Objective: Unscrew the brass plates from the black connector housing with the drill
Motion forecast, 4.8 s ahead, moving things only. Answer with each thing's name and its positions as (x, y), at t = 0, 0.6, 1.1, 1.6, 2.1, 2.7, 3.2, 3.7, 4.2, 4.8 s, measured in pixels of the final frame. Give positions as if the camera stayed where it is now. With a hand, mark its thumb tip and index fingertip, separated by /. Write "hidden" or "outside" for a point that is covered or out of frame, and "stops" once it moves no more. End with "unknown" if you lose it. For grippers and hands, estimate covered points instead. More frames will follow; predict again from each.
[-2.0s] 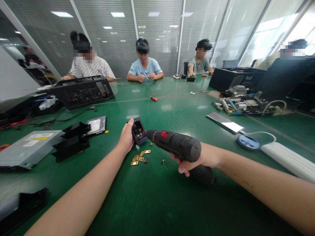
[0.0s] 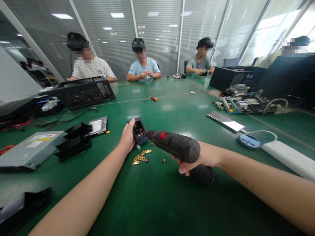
right hand: (180, 178)/(180, 164) (182, 177)/(163, 151) (182, 176)/(159, 143) (181, 177)/(161, 150) (183, 175)/(170, 156) (184, 172)/(174, 157) (183, 174)/(173, 158) (184, 171)/(174, 157) (181, 181)/(178, 165) (182, 176)/(177, 161)

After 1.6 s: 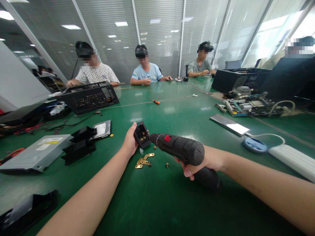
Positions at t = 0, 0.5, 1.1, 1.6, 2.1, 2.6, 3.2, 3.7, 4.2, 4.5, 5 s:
left hand: (136, 122)/(143, 127) (136, 123)/(143, 127) (137, 123)/(143, 127) (137, 123)/(143, 127) (140, 124)/(142, 127) (144, 134)/(142, 129) stops
right hand: (185, 181)/(165, 153) (187, 179)/(174, 160) (188, 176)/(178, 160) (187, 178)/(176, 161) (188, 175)/(177, 160) (185, 185)/(182, 169) (186, 181)/(181, 165) (186, 184)/(186, 170) (186, 183)/(181, 168) (187, 181)/(183, 168) (187, 182)/(184, 169)

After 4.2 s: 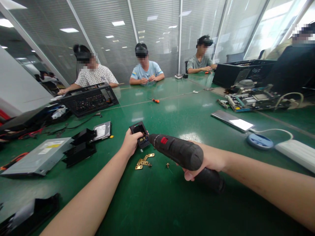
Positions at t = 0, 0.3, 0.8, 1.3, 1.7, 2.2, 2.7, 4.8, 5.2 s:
left hand: (145, 134)/(143, 129) (145, 133)/(143, 129) (145, 133)/(143, 129) (145, 134)/(143, 129) (145, 134)/(143, 128) (145, 134)/(143, 129) (145, 134)/(143, 128) (144, 132)/(142, 128) (133, 122)/(143, 128)

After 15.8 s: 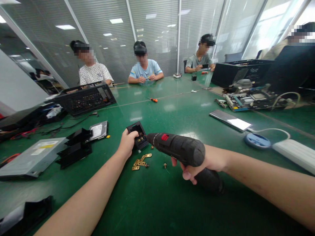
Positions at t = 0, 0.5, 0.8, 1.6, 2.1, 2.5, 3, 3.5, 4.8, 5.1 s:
right hand: (185, 186)/(174, 164) (186, 184)/(175, 163) (186, 185)/(175, 163) (187, 184)/(179, 165) (186, 185)/(160, 151) (186, 186)/(161, 151) (186, 187)/(160, 149) (187, 187)/(161, 155) (187, 187)/(163, 153) (187, 189)/(163, 156)

